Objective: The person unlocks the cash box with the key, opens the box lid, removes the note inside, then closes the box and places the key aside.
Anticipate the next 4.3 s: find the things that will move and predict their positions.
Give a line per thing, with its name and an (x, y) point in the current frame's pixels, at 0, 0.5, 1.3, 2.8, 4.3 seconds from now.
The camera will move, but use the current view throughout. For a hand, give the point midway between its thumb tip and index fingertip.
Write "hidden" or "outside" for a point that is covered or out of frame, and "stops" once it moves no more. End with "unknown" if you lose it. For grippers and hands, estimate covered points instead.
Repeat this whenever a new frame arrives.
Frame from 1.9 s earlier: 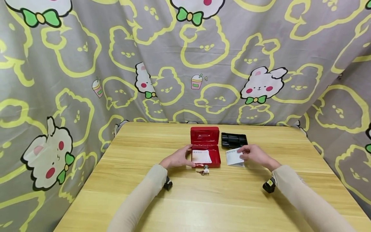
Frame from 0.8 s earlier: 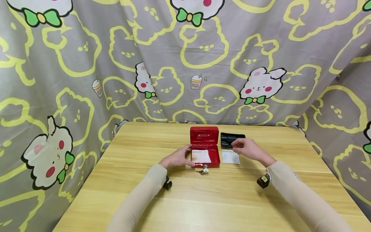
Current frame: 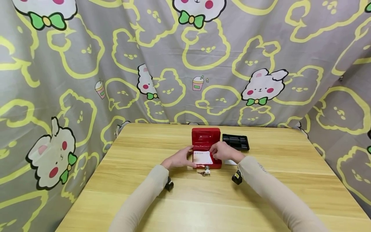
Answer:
white and orange folded banknote: (202, 157) (202, 157) (200, 156) (212, 143) (266, 144)
right hand: (213, 156) (211, 156) (204, 155) (218, 143) (274, 144)

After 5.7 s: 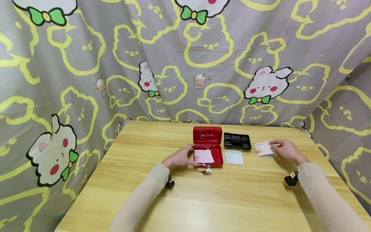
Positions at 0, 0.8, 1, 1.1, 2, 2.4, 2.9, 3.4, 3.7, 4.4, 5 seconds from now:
pink folded banknote: (203, 156) (203, 156) (203, 156) (203, 156) (203, 156) (203, 156) (203, 156) (202, 155) (203, 154) (216, 142) (250, 144)
right hand: (272, 146) (246, 142) (234, 147) (230, 149) (212, 154) (211, 155) (211, 155) (209, 155) (209, 155) (224, 143) (259, 145)

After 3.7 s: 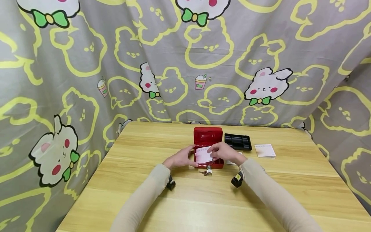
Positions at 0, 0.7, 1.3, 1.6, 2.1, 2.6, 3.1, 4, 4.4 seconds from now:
pink folded banknote: (203, 155) (217, 143) (251, 145) (265, 151) (271, 160) (263, 161) stops
right hand: (210, 156) (225, 144) (260, 146) (274, 151) (279, 159) (270, 162) (273, 162) (240, 153) (219, 154)

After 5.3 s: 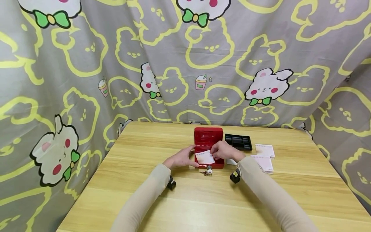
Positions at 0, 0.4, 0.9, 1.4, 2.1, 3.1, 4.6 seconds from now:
white and orange folded banknote: (205, 157) (205, 158) (204, 158) (204, 156) (221, 149) (247, 174) (240, 176)
right hand: (213, 157) (212, 156) (211, 155) (210, 155) (229, 148) (254, 172) (249, 149)

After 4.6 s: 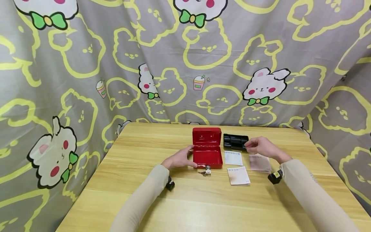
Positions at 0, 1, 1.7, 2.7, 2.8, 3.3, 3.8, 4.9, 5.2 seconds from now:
black plastic coin tray: (236, 142) (236, 142) (235, 142) (237, 141) (236, 142) (223, 148) (210, 153) (207, 156) (206, 155)
right hand: (247, 149) (236, 143) (234, 145) (238, 145) (236, 147) (223, 153) (209, 156) (204, 158) (204, 159)

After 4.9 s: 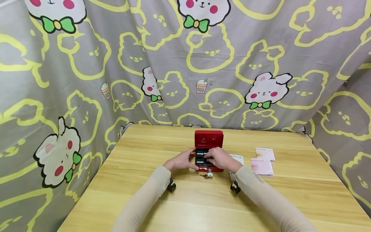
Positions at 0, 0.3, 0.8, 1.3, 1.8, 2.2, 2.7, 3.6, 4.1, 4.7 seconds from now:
right hand: (206, 161) (206, 161) (206, 162) (207, 162) (207, 158) (220, 131) (220, 129) (221, 143) (222, 153) (220, 156)

